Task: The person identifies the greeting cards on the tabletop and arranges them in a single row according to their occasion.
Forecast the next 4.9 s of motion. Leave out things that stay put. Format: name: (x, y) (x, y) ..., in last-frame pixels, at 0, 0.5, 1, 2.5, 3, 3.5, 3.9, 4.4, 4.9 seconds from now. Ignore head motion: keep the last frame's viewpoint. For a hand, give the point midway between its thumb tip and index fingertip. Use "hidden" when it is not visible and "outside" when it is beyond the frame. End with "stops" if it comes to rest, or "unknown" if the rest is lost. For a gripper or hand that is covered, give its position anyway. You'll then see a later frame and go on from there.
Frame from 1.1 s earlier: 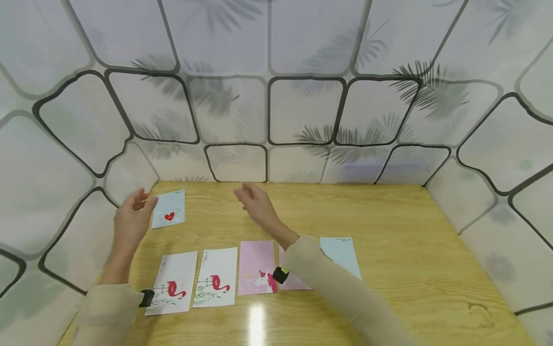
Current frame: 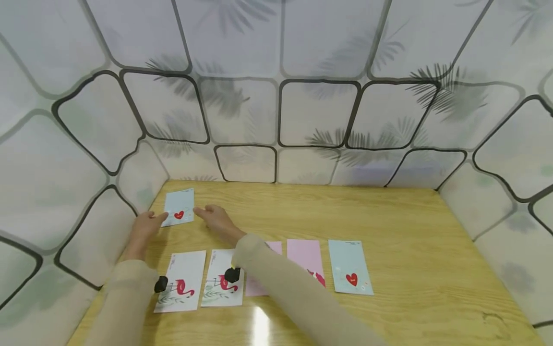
light blue greeting card with red heart: (178, 207) (179, 206) (176, 204) (214, 202) (222, 208) (231, 210) (241, 220) (258, 226) (290, 226)
right hand: (200, 206) (191, 212) (193, 212) (229, 196) (239, 192) (247, 193) (255, 200) (274, 204) (306, 204)

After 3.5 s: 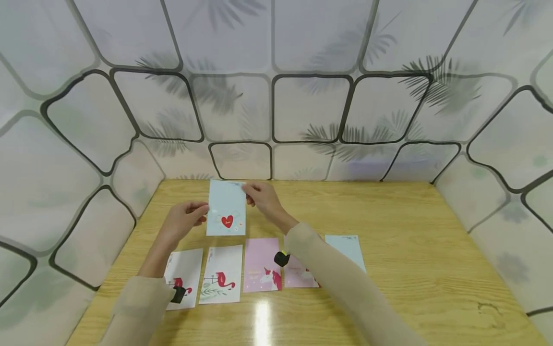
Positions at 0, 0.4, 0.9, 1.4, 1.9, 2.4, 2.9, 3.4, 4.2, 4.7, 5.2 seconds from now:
light blue greeting card with red heart: (226, 208) (236, 217) (253, 223) (284, 223) (310, 226) (336, 231) (361, 237) (383, 245) (396, 259) (398, 263) (398, 264)
left hand: (209, 205) (217, 194) (237, 196) (268, 194) (294, 197) (319, 201) (342, 209) (361, 217) (373, 233) (372, 239) (370, 242)
right hand: (242, 190) (250, 197) (269, 201) (301, 201) (326, 202) (350, 207) (372, 213) (390, 219) (402, 232) (401, 238) (400, 240)

